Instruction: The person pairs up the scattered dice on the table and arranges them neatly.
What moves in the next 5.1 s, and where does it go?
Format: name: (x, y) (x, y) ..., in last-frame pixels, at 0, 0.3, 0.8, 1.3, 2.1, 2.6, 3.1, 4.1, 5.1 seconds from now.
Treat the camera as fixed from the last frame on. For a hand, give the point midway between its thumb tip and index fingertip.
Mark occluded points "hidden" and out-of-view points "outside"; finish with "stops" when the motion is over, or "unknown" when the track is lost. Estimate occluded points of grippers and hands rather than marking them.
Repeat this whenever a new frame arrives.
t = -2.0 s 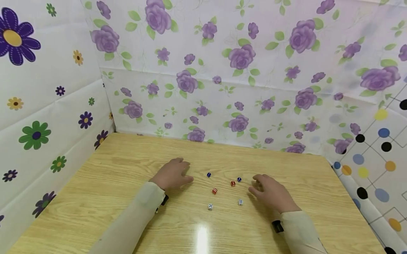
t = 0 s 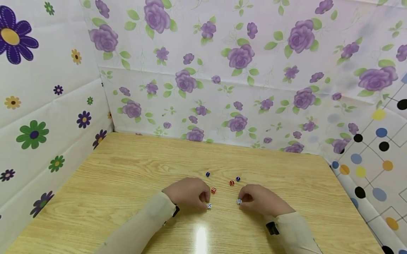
white die: (209, 206) (209, 206) (210, 206) (210, 206) (210, 209) (212, 211) (212, 211) (212, 212) (214, 215)
white die: (239, 202) (239, 202) (240, 202) (240, 204) (236, 211) (234, 213) (233, 213) (233, 214) (230, 216)
left hand: (204, 202) (205, 204) (205, 204) (205, 205) (205, 208) (206, 210) stops
right hand: (235, 201) (235, 201) (236, 202) (236, 203) (232, 210) (231, 212) (230, 212) (231, 212) (227, 215)

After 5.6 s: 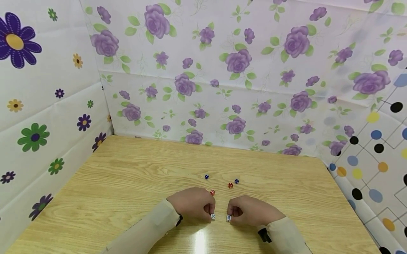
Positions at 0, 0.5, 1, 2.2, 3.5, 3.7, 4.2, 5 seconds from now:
left hand: (207, 215) (207, 215) (208, 216) (210, 218) (210, 218) (208, 215) (206, 204) (201, 193)
right hand: (227, 216) (226, 217) (225, 218) (221, 219) (221, 220) (221, 219) (224, 216) (230, 207)

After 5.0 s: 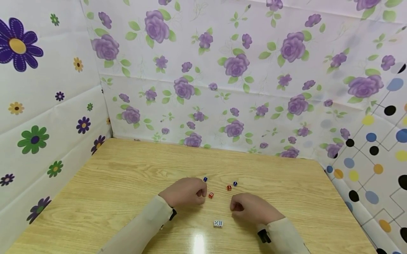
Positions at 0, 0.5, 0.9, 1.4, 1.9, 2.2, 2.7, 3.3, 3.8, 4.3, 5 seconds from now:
right hand: (228, 209) (231, 207) (231, 205) (231, 203) (231, 198) (229, 192) (227, 187) (227, 190) (228, 191) (229, 193) (228, 195)

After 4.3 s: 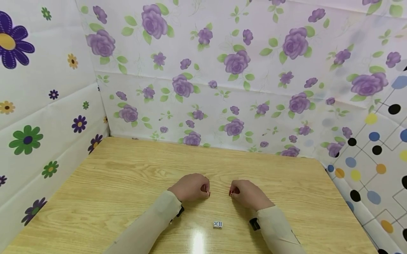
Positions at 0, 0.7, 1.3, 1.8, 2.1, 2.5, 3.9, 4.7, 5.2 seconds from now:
right hand: (228, 193) (228, 195) (227, 196) (227, 196) (226, 196) (226, 197) (225, 198) stops

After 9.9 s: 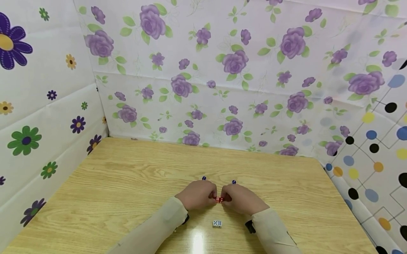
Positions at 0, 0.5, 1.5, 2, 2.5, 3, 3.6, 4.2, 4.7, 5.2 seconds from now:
left hand: (212, 199) (209, 196) (200, 180) (199, 179) (200, 179) (203, 177) (202, 177) (203, 178) (204, 181) (204, 182)
right hand: (219, 200) (224, 200) (235, 190) (234, 189) (233, 188) (231, 182) stops

